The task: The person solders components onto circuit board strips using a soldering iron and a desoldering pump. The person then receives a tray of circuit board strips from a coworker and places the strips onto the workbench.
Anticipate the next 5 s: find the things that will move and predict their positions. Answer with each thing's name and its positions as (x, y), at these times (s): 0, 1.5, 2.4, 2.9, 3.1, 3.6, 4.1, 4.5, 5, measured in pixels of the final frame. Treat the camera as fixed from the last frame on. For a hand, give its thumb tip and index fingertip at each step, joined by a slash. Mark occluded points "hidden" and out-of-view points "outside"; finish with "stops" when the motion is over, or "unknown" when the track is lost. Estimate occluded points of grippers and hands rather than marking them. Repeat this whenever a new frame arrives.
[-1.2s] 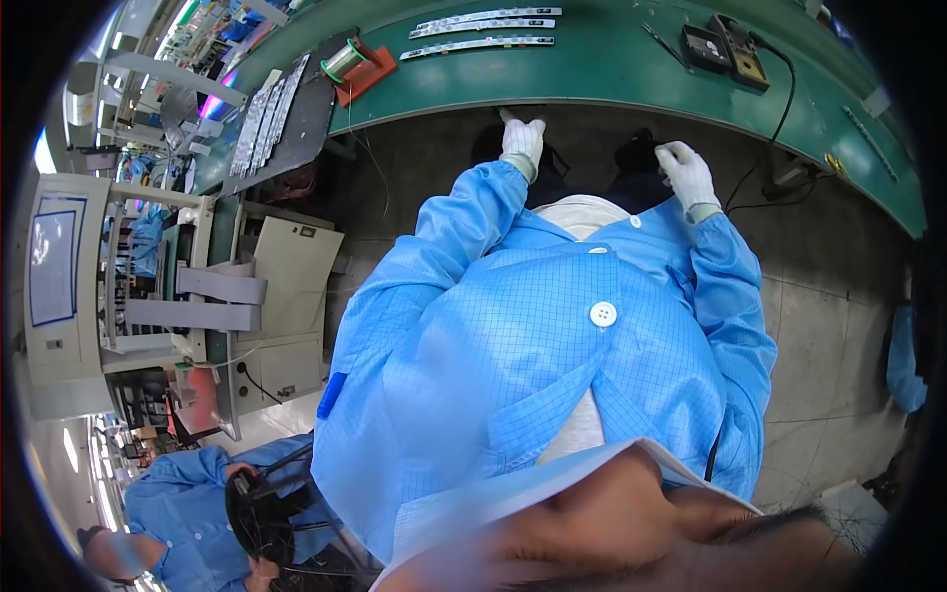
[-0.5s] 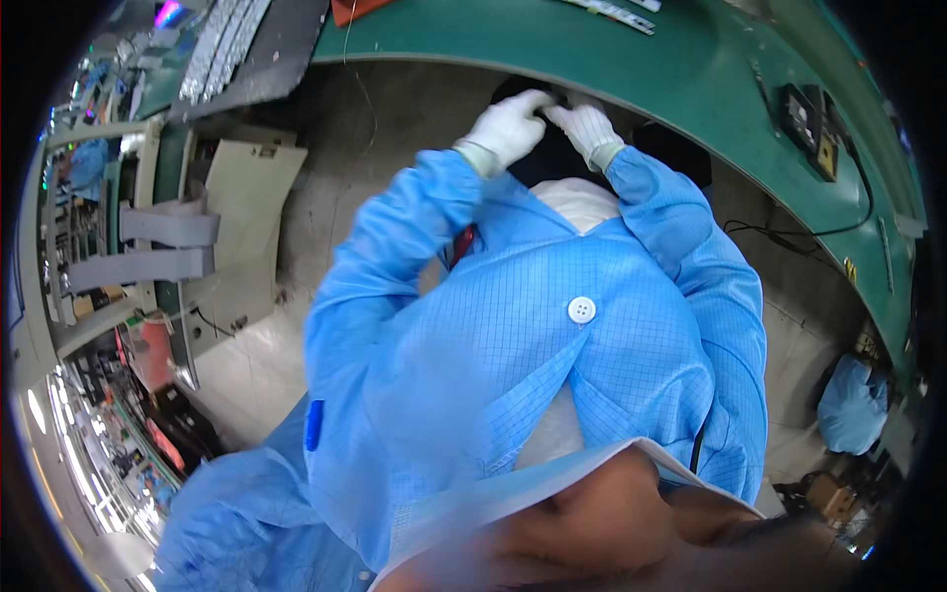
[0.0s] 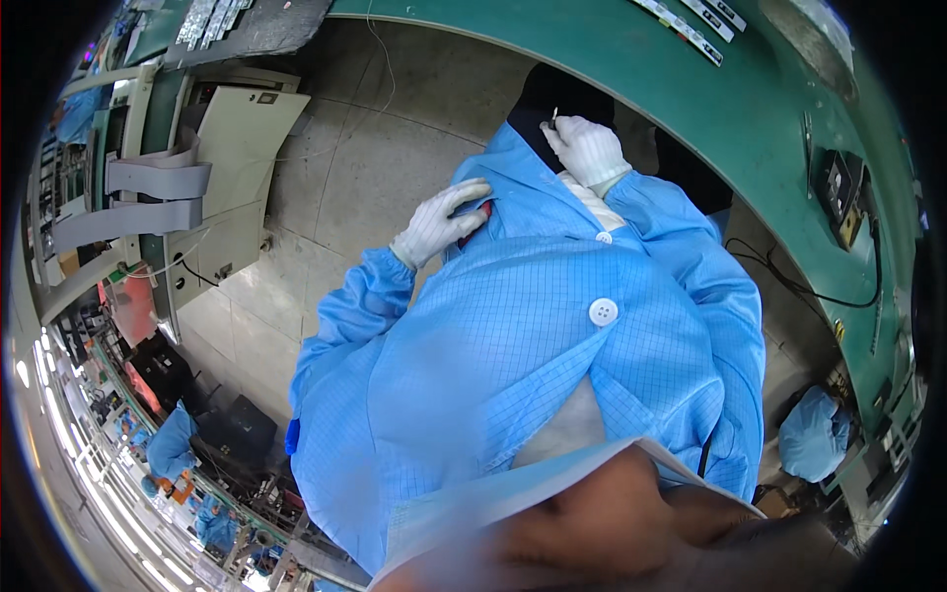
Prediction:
thin black cable with metal plug: (555, 117) (710, 263) (711, 287) (696, 279) (697, 284) (687, 302) (691, 305) (697, 295) (712, 264)
left hand: (483, 223)/(484, 189) (671, 321)/(680, 301) (678, 325)/(676, 309) (674, 313)/(671, 304) (676, 313)/(672, 304) (683, 309)/(677, 301) (681, 311)/(678, 301) (676, 311)/(696, 287) (575, 180)/(571, 148)
right hand: (547, 125)/(567, 128) (718, 302)/(721, 297) (715, 333)/(718, 331) (694, 330)/(695, 327) (699, 328)/(695, 320) (696, 314)/(689, 307) (693, 317)/(679, 313) (684, 311)/(680, 308) (730, 335)/(735, 332)

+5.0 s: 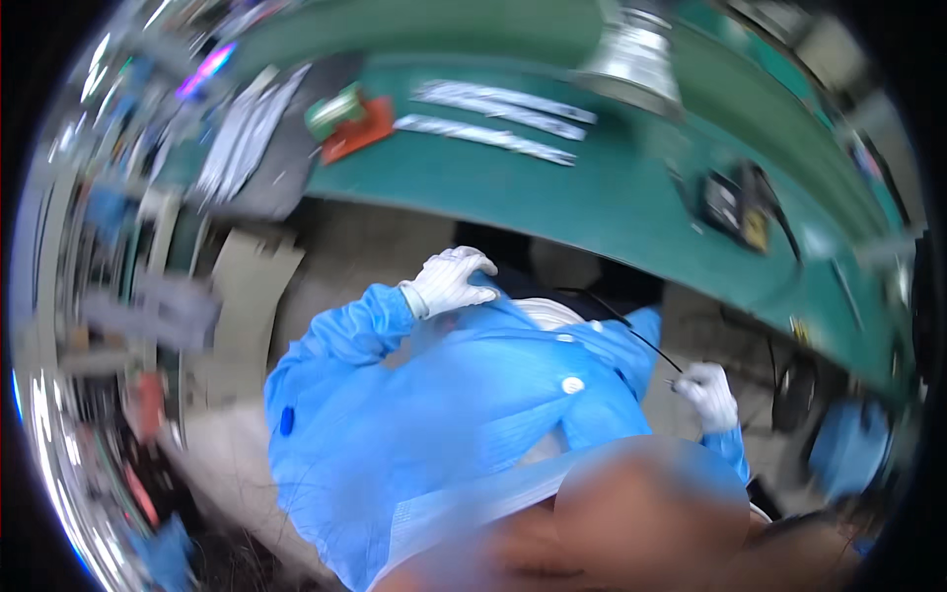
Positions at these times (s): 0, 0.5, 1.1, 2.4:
thin black cable with metal plug: (636, 333) (498, 247) hidden (426, 292)
left hand: (495, 299)/(491, 275) (423, 332)/(423, 323) (408, 325)/(406, 317) (389, 295)/(378, 278)
right hand: (673, 386)/(679, 382) (495, 249)/(508, 246) (428, 330)/(447, 322) (618, 235)/(616, 225)

